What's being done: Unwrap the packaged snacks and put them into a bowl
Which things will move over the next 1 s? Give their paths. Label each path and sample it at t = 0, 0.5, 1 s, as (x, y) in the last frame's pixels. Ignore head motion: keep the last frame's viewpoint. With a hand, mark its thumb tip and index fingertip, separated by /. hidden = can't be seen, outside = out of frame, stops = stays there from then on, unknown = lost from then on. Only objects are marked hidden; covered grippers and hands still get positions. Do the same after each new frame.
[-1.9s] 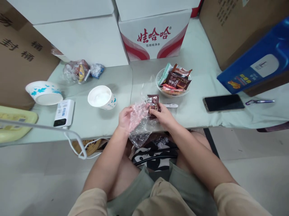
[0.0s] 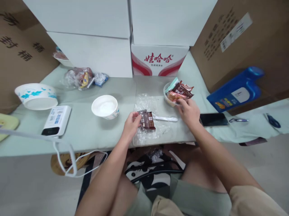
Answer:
bowl full of snack packets: (178, 92) (191, 72) (189, 57)
right hand: (179, 104)/(177, 100) (183, 90)/(185, 85) (181, 77)/(183, 73)

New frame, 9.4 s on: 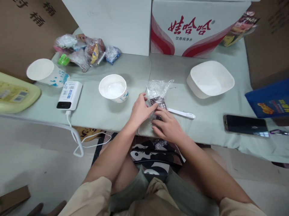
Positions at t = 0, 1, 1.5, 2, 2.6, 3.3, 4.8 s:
brown cocoa snack packet: (158, 104) (159, 109) (159, 114) (157, 112) (156, 110) (161, 111) (146, 95)
clear plastic wrap sheet: (158, 97) (160, 111) (160, 117) (157, 112) (156, 108) (160, 110) (147, 95)
white utility knife: (182, 113) (182, 113) (182, 113) (182, 113) (182, 113) (182, 113) (166, 113)
left hand: (156, 105)/(147, 95) (152, 110)/(161, 112) (156, 122)/(160, 112) (154, 123)/(161, 108) (153, 108)/(154, 99) (160, 112)/(158, 99) (150, 100)/(138, 88)
right hand: (153, 127)/(152, 124) (164, 132)/(156, 126) (167, 122)/(164, 106) (162, 117)/(160, 117) (163, 113)/(160, 110) (165, 113)/(168, 101) (169, 116)/(170, 115)

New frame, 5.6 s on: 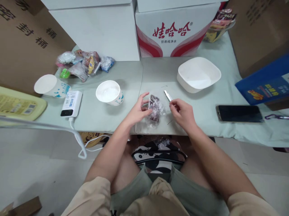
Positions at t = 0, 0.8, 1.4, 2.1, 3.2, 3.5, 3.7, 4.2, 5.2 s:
brown cocoa snack packet: (154, 109) (157, 109) (170, 111) (186, 75) (189, 78) stops
clear plastic wrap sheet: (155, 112) (166, 112) (162, 105) (159, 108) (154, 109) (161, 110) (162, 111) (163, 106) (155, 108)
white utility knife: (169, 98) (172, 103) stops
left hand: (154, 110)/(149, 94) (150, 106)/(149, 107) (157, 104)/(152, 107) (141, 101)/(138, 103) (131, 108)/(130, 100) (145, 132)/(147, 124) (143, 124)/(146, 120) (141, 116)/(139, 109) (131, 102)/(132, 105)
right hand: (170, 105)/(168, 106) (178, 104)/(178, 98) (164, 112)/(168, 102) (181, 75)/(183, 70) (172, 132)/(171, 133) (182, 120)/(183, 123) (187, 113)/(190, 115) (191, 111)/(196, 106) (182, 108)/(184, 98)

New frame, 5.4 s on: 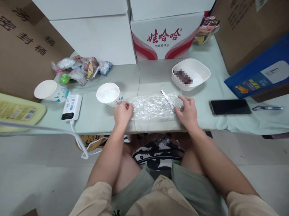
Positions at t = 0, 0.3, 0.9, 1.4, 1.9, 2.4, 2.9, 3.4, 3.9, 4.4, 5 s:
clear plastic wrap sheet: (154, 108) (154, 114) (155, 118) (152, 110) (152, 104) (154, 113) (150, 108) (152, 106) (154, 110) (164, 101) (147, 105)
left hand: (131, 105)/(130, 106) (135, 109)/(135, 101) (141, 106)/(134, 91) (147, 106)/(148, 102) (144, 105)/(145, 101) (140, 102)/(142, 106) (143, 107)/(137, 93) (146, 106)/(146, 103) (141, 104)/(142, 107) (147, 103)/(143, 102) (142, 104)/(142, 98)
right hand: (176, 106)/(177, 97) (173, 122)/(170, 112) (157, 108)/(159, 109) (157, 105)/(161, 106) (160, 106)/(157, 98) (169, 102)/(167, 101) (160, 109)/(159, 103) (157, 103)/(160, 104) (170, 100)/(167, 104) (164, 104)/(168, 104) (143, 109)/(151, 96)

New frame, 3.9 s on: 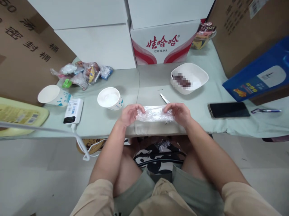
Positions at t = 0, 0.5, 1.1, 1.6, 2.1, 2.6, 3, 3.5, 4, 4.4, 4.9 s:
clear plastic wrap sheet: (154, 113) (164, 105) (147, 109) (111, 101) stops
blue snack in plastic wrap: (106, 72) (106, 72) (106, 72) (106, 72) (106, 72) (106, 72) (109, 77) (156, 90) (156, 108) (152, 106) (144, 108)
left hand: (141, 108)/(142, 111) (147, 107)/(143, 106) (142, 108)/(143, 102) (82, 112)/(85, 116) (84, 113)/(85, 116) (85, 108)/(85, 110) (86, 105)/(87, 107) (91, 109)/(92, 111) (159, 110)/(156, 103) (154, 114)/(151, 99) (144, 111)/(142, 102)
right hand: (169, 104)/(167, 109) (164, 108)/(168, 108) (143, 113)/(151, 101) (113, 102)/(112, 103) (111, 109)/(110, 112) (107, 83)/(101, 75) (109, 86)/(108, 75) (153, 98)/(154, 84) (160, 117)/(155, 110) (162, 122)/(153, 116) (170, 108)/(169, 105)

